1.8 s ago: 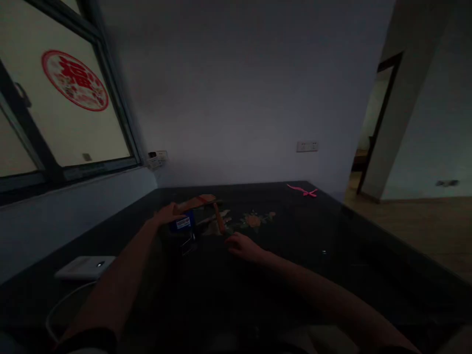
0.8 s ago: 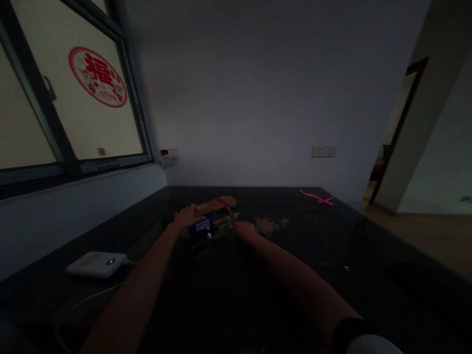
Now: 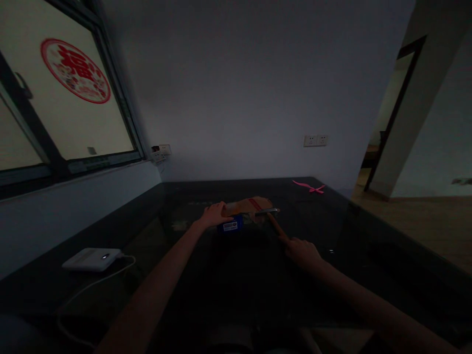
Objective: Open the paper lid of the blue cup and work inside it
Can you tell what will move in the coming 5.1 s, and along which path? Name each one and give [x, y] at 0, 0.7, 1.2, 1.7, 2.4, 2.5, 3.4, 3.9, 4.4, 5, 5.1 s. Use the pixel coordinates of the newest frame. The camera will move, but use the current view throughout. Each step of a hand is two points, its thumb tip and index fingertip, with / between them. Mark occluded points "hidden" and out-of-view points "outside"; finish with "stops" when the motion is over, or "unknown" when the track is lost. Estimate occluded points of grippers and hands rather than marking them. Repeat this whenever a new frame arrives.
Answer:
wooden-handled hammer: [279, 229] [308, 243] [311, 247] stops
brown cardboard piece with red stripes: [246, 206] [279, 222] [281, 226] [276, 226] stops
blue container with white label: [230, 225] [257, 242] [258, 247] stops
left hand: [232, 219]/[226, 209] [259, 238]/[252, 224] [262, 243]/[254, 227] [242, 224]/[237, 213] [201, 246]/[203, 233] unknown
right hand: [287, 249]/[281, 239] [315, 262]/[306, 249] [315, 262]/[306, 251] stops

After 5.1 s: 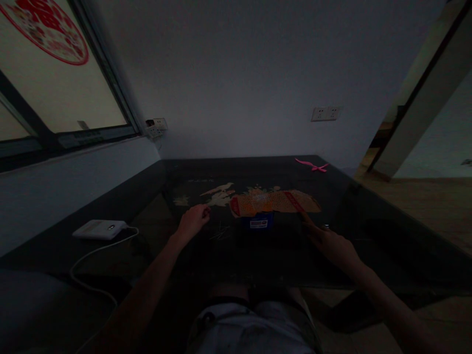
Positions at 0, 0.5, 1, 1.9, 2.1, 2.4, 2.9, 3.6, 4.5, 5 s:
wooden-handled hammer: [309, 221] [309, 222] [309, 224] [309, 224] [310, 224] [312, 221] [338, 185] [272, 189] [270, 189] [273, 187]
small metal nail: [209, 207] [245, 189] [247, 190] [247, 193] stops
left hand: [208, 216]/[210, 213] [244, 191]/[244, 189] [246, 192]/[246, 191] [246, 194]/[247, 193] [247, 195]/[248, 194] [247, 195]/[249, 194] [248, 195]/[250, 195] stops
right hand: [311, 235]/[306, 226] [313, 229]/[309, 224] [309, 205]/[310, 191] [320, 210]/[319, 200] [305, 229]/[308, 216] [312, 223]/[308, 215] [334, 193]/[330, 192] [285, 209]/[278, 200] stops

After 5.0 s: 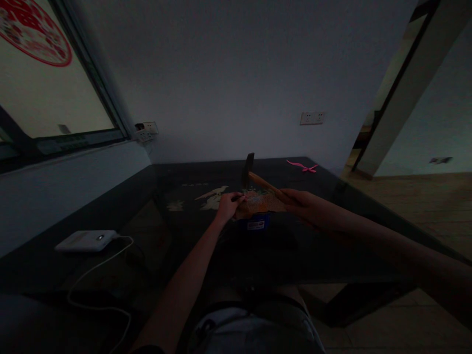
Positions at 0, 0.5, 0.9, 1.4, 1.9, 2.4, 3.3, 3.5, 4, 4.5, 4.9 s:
wooden-handled hammer: [271, 188] [268, 194] [268, 194] [268, 196] [270, 192] [270, 189] [268, 188] [267, 196] stops

